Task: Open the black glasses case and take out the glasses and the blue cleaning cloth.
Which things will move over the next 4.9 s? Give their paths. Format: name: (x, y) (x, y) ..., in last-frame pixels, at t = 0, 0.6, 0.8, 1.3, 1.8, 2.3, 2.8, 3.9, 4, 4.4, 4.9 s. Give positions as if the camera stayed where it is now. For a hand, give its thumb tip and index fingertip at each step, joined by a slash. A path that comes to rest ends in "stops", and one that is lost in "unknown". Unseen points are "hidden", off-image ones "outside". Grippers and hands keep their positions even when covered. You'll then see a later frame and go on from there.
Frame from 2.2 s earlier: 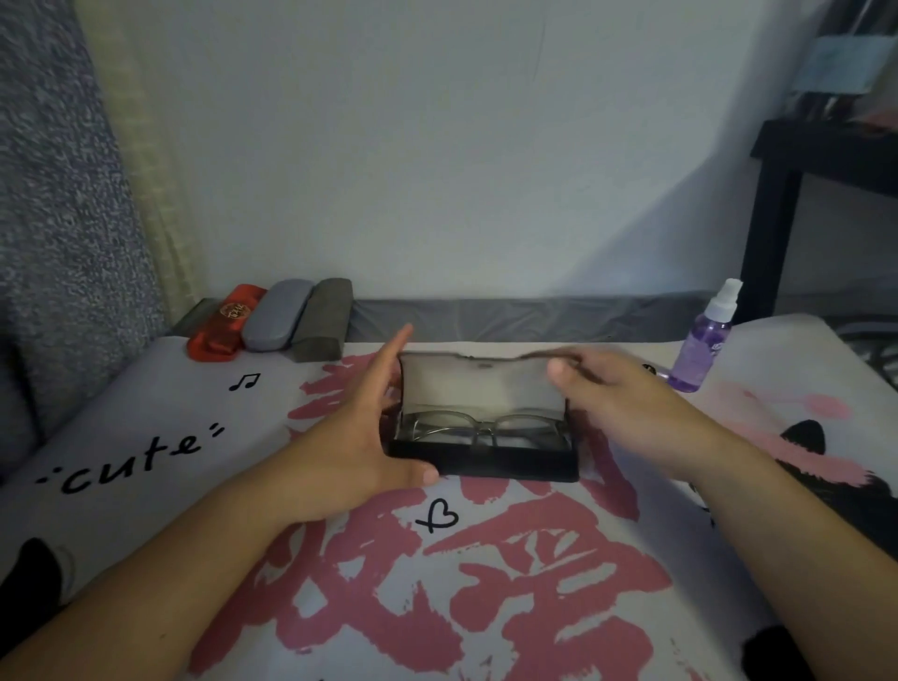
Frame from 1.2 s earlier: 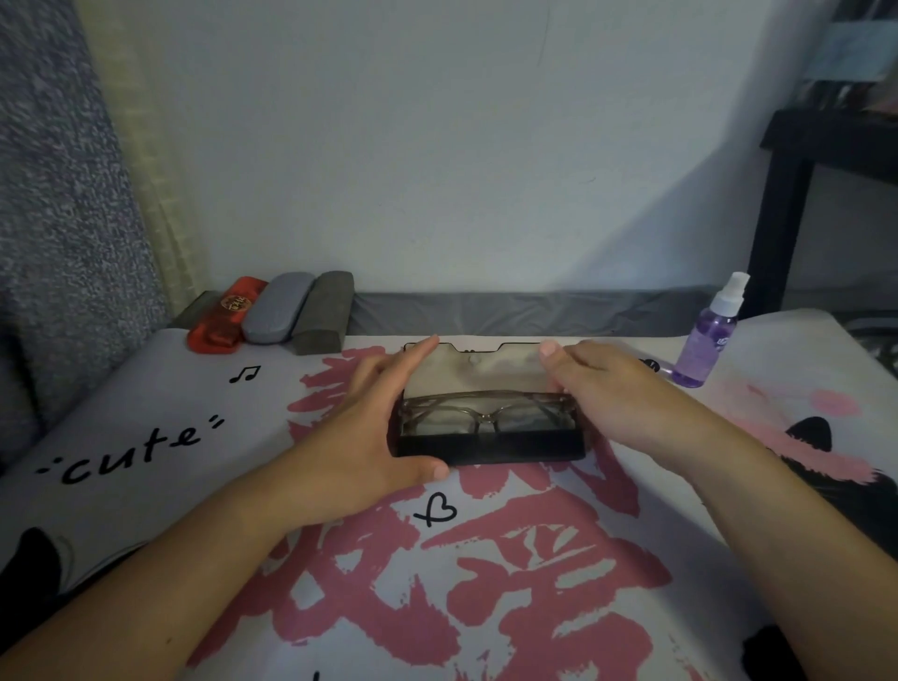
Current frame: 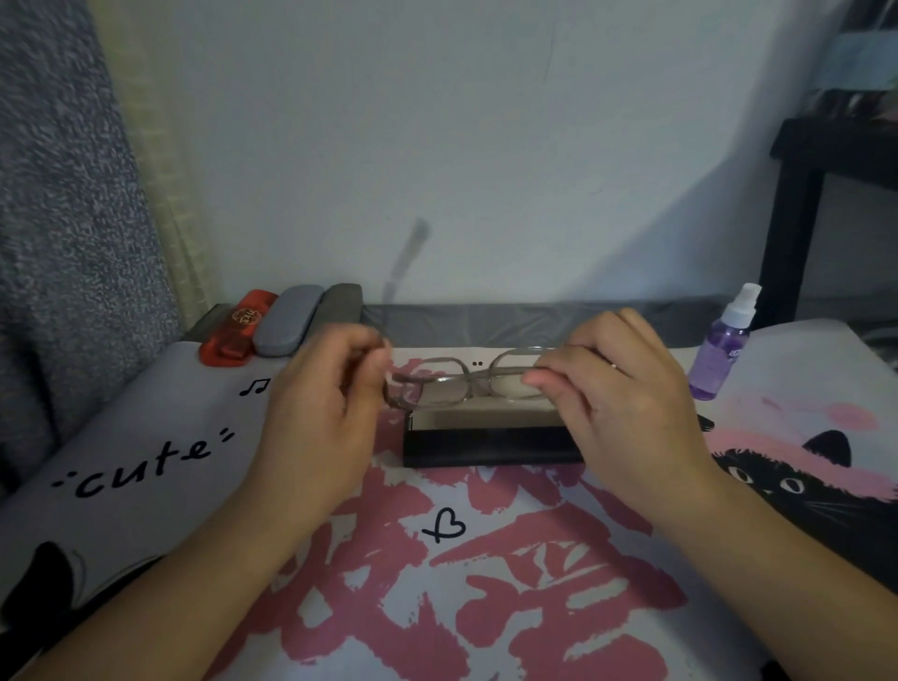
black glasses case: (491, 424) (491, 424) (491, 424) (491, 424) (491, 424) (495, 429) (497, 434) (506, 433) (510, 423) (529, 416) (542, 394)
gray-framed glasses: (474, 378) (467, 378) (401, 415) (207, 458) (257, 423) stops
blue cleaning cloth: hidden hidden hidden hidden hidden hidden (570, 397) (455, 388) (453, 400) (439, 408) (455, 389)
left hand: (380, 348)/(393, 354) (351, 323)/(368, 336) (329, 323)/(336, 347) (265, 389)/(266, 408) (332, 308)/(346, 304) (442, 456)/(445, 402) (496, 436)/(484, 374) (415, 381)/(435, 396) (419, 392)/(438, 405) (403, 386)/(422, 400) (413, 373)/(441, 389)
right hand: (534, 356)/(546, 357) (564, 347)/(564, 376) (498, 371)/(511, 414) (512, 376)/(502, 413) (514, 437)/(514, 444) (551, 428)/(538, 447) (544, 352)/(532, 333) (569, 414)/(540, 391) (579, 396)/(559, 376) (615, 396)/(588, 388) (579, 328)/(588, 370)

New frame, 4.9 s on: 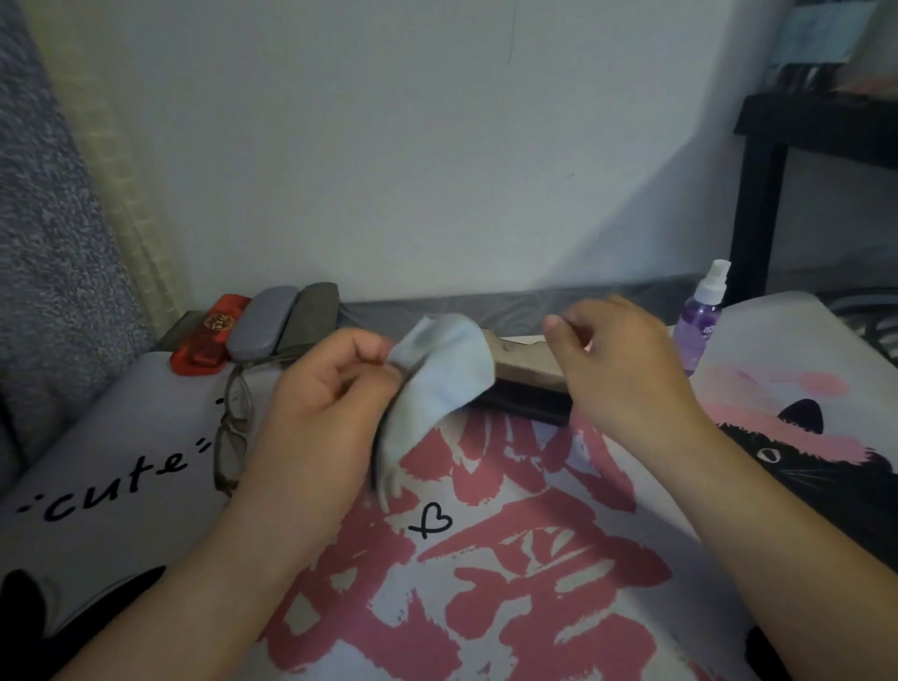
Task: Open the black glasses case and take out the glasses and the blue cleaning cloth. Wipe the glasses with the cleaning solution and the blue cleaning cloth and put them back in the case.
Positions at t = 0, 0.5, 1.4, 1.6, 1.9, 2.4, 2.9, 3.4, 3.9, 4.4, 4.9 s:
black glasses case: (522, 382) (484, 375) stops
gray-framed glasses: (234, 424) (234, 424) (234, 424) (234, 424) (234, 424) (234, 424) (234, 457) (288, 405) (430, 372) (389, 354) (380, 320)
blue cleaning cloth: (434, 382) (442, 420) (476, 452) (469, 452) (493, 432) (500, 561) stops
purple spray bottle: (699, 323) (699, 323) (699, 323) (699, 323) (699, 323) (699, 323) (699, 323) (699, 323) (712, 291) (634, 307) (472, 423)
left hand: (387, 368)/(416, 383) (425, 389)/(445, 389) (486, 421)/(482, 400) (479, 413)/(473, 410) (422, 368)/(425, 392) (368, 379)/(357, 434) (275, 515)/(266, 479) (194, 316)/(193, 311) (348, 322)/(358, 327) (312, 308)/(323, 310) (306, 322)/(308, 308)
right hand: (554, 313)/(566, 354) (464, 386)/(442, 396) (479, 387)/(494, 407) (481, 393)/(496, 416) (529, 350)/(566, 366) (570, 376)/(536, 441) (523, 369)/(513, 394) (612, 303)/(599, 315) (710, 266)/(705, 251) (657, 214)/(644, 215) (466, 353)/(442, 376)

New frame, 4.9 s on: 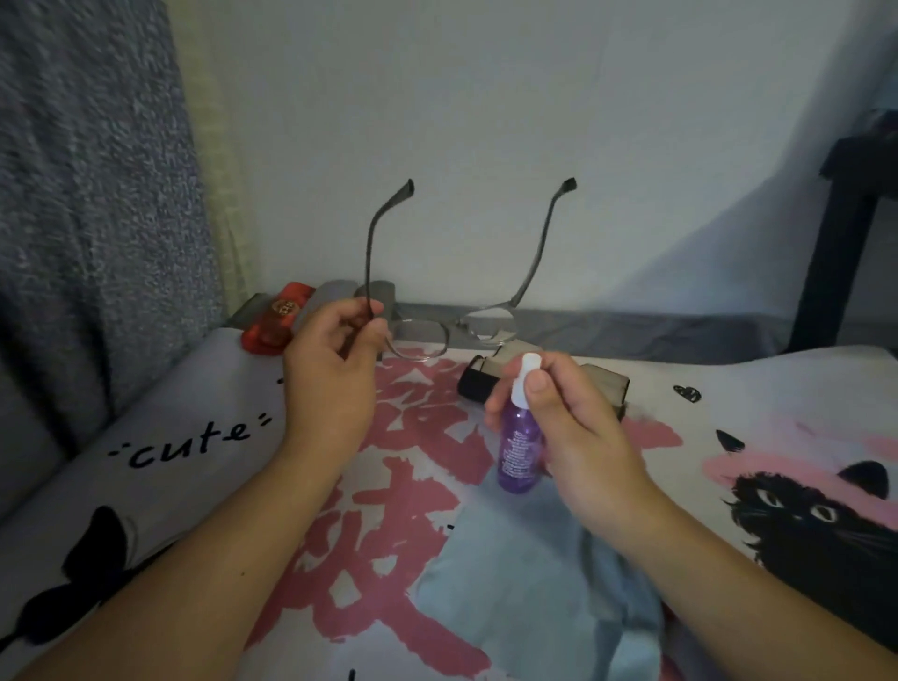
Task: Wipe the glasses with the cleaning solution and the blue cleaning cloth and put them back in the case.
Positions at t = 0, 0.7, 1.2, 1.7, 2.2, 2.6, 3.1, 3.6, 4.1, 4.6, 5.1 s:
gray-framed glasses: (453, 327) (482, 319) (500, 361) (550, 332) (551, 336) (537, 326) (531, 325) (494, 363) (478, 321) (492, 340) (494, 342)
purple spray bottle: (522, 435) (567, 434) (566, 459) (567, 466) (567, 476) (627, 426) (635, 420) (598, 442) (545, 468) (524, 457) (557, 445)
left hand: (375, 319)/(381, 306) (414, 339)/(421, 326) (426, 344)/(437, 338) (452, 352)/(463, 341) (447, 353)/(459, 343) (428, 342)/(445, 334) (427, 339)/(433, 334) (408, 330)/(421, 324) (404, 356)/(416, 352) (420, 366)/(433, 365) (421, 363)/(431, 358)
right hand: (528, 367)/(502, 386) (557, 358)/(529, 395) (569, 329)/(525, 451) (552, 354)/(529, 472) (543, 369)/(535, 476) (637, 307)/(607, 411) (639, 306)/(609, 412) (605, 335)/(557, 446) (540, 379)/(523, 482) (507, 375)/(527, 470) (563, 357)/(539, 455)

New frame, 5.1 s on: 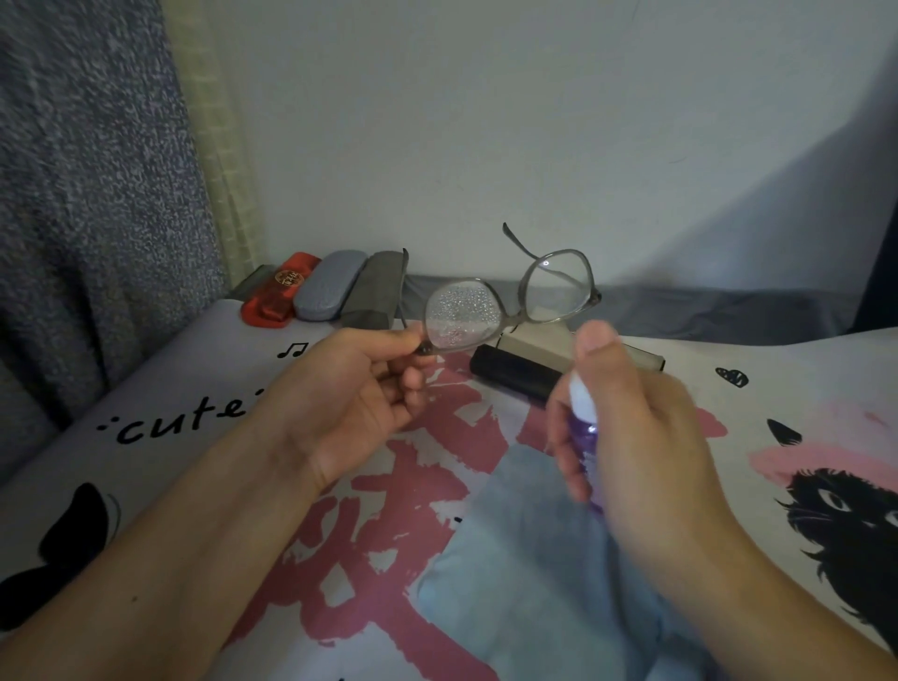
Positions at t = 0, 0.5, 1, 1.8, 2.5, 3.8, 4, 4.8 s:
gray-framed glasses: (511, 307) (510, 309) (517, 320) (523, 330) (421, 311) (548, 467) (546, 457) (548, 496)
blue cleaning cloth: (540, 576) (540, 576) (540, 576) (540, 576) (566, 590) (604, 389) (603, 396) (588, 378)
purple spray bottle: (586, 435) (650, 417) (889, 363) (812, 345) (841, 332) stops
left hand: (428, 337)/(439, 332) (422, 340)/(439, 335) (427, 351)/(445, 338) (429, 338)/(443, 329) (333, 267)/(340, 256) (476, 351)/(488, 326) (482, 347)/(491, 327) (480, 361)/(500, 339)
right hand: (598, 326)/(562, 446) (670, 287)/(613, 411) outside/(850, 335) (776, 301)/(785, 291) (519, 449)/(521, 448) (665, 291)/(592, 275) (663, 295)/(615, 298) (611, 295)/(616, 293)

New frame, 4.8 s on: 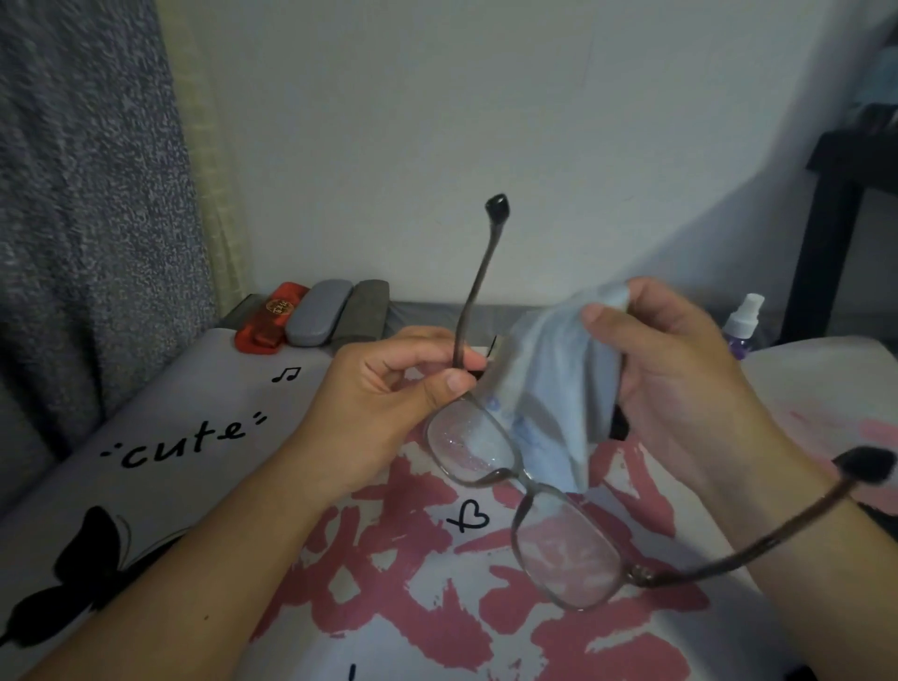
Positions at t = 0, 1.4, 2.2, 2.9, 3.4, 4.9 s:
gray-framed glasses: (526, 486) (537, 515) (540, 502) (547, 501) (535, 517) (541, 487)
blue cleaning cloth: (554, 386) (492, 487) (498, 494) (497, 488) (486, 496) (504, 465)
left hand: (466, 375)/(482, 357) (494, 399)/(506, 369) (495, 390)/(506, 371) (503, 387)/(517, 374) (507, 401)/(524, 384) (491, 374)/(507, 362)
right hand: (571, 318)/(575, 316) (474, 450)/(457, 454) (477, 423)/(461, 441) (471, 435)/(457, 428) (470, 475)/(455, 453) (483, 416)/(506, 375)

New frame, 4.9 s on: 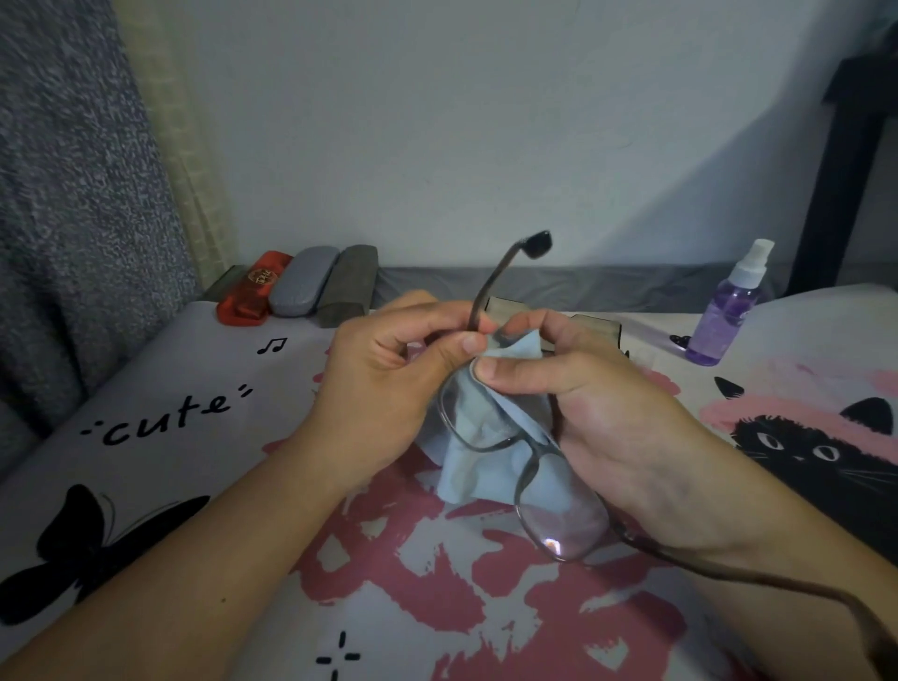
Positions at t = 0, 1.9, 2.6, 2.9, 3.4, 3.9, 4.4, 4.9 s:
gray-framed glasses: (533, 449) (535, 443) (532, 447) (528, 440) (536, 482) (523, 464) (535, 471) (474, 403)
blue cleaning cloth: (494, 428) (515, 396) (495, 384) (509, 363) (485, 449) (481, 418) (493, 419) (517, 412)
left hand: (479, 334)/(495, 318) (471, 337)/(484, 322) (472, 338)/(489, 319) (467, 341)/(478, 314) (489, 350)/(500, 335) (472, 340)/(487, 316) (497, 359)/(513, 348) (418, 307)/(432, 287)
right hand: (471, 378)/(494, 334) (514, 362)/(519, 328) (505, 303)/(518, 331) (511, 335)/(510, 279) (451, 454)/(438, 424) (456, 384)/(438, 370) (458, 424)/(441, 395) (488, 396)/(467, 397)

